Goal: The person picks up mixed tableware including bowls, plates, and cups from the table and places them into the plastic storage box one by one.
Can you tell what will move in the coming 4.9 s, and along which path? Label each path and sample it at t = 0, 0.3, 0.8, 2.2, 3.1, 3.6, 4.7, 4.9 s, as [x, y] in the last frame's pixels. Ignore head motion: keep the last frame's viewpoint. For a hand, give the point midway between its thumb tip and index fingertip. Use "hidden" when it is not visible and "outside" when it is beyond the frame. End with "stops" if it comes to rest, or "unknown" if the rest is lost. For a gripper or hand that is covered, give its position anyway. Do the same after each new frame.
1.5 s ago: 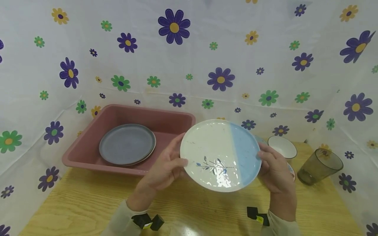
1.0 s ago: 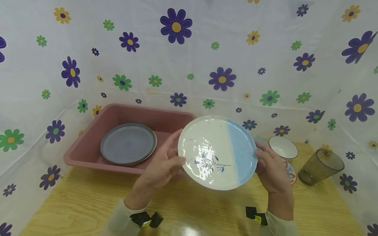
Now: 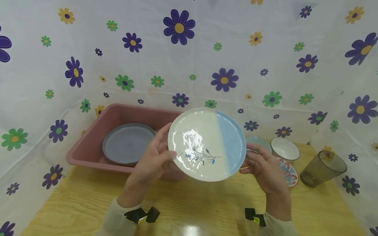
white and blue plate with sprig pattern: [207, 145] [199, 139] [191, 133] [150, 120] [138, 123] [133, 126] [129, 133] [129, 134]
left hand: [170, 136] [163, 133] [155, 128] [120, 122] [113, 124] [109, 125] [108, 131] [108, 132]
right hand: [236, 148] [227, 148] [207, 144] [188, 150] [185, 151] stops

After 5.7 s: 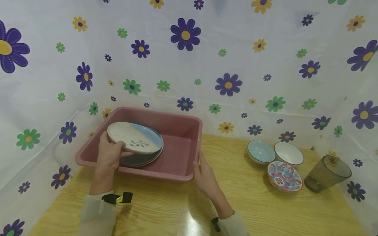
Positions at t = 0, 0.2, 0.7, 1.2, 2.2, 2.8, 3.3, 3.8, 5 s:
left hand: [116, 135] [116, 135] [115, 137] [110, 141] [109, 144] stops

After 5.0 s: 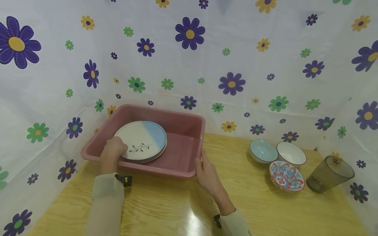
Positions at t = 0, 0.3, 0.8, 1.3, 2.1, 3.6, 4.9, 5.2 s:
left hand: [121, 147] [121, 147] [119, 142] [122, 131] [142, 125] [168, 134] [179, 141] [180, 142]
right hand: [192, 148] [192, 149] [193, 149] [201, 149] [226, 145] [284, 159] [288, 172] [288, 174]

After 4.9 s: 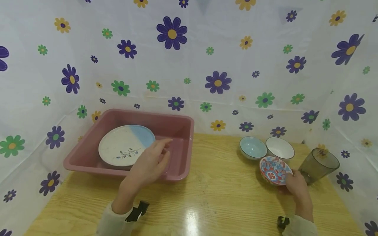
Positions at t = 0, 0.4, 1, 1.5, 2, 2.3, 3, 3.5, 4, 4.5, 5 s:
red and blue patterned bowl: [276, 171] [276, 171] [276, 171] [278, 169] [278, 166] [276, 164] [267, 159] [254, 155] [242, 158] [228, 162] [217, 166]
left hand: [167, 144] [167, 145] [167, 146] [169, 146] [168, 146] [169, 147] [170, 145] [177, 144] [181, 148] [188, 151] [196, 153]
right hand: [278, 167] [278, 170] [278, 168] [280, 166] [281, 162] [281, 159] [272, 152] [260, 148] [249, 146] [233, 149] [224, 151]

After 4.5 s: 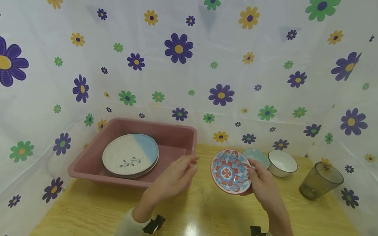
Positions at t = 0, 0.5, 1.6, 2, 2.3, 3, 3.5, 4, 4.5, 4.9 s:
red and blue patterned bowl: [232, 172] [221, 175] [216, 172] [213, 172] [212, 172] [210, 170] [208, 169] [205, 167] [199, 161] [193, 152]
left hand: [192, 159] [199, 162] [195, 160] [193, 159] [192, 160] [190, 158] [188, 157] [186, 154] [180, 151] [172, 146]
right hand: [236, 159] [227, 161] [223, 158] [221, 158] [219, 158] [218, 159] [216, 158] [214, 158] [209, 159] [201, 165]

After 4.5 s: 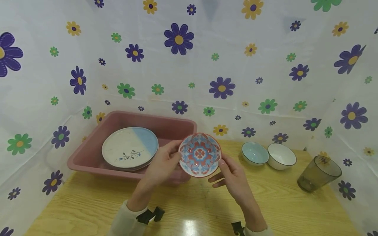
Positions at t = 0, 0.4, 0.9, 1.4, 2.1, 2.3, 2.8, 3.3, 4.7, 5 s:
red and blue patterned bowl: [200, 155] [193, 146] [185, 137] [180, 136] [177, 140] [177, 142] [176, 143] [172, 142] [175, 139] [175, 140]
left hand: [180, 145] [172, 140] [164, 135] [161, 136] [157, 137] [159, 140] [158, 141] [152, 138] [158, 136] [159, 136]
right hand: [209, 153] [201, 159] [192, 165] [183, 167] stops

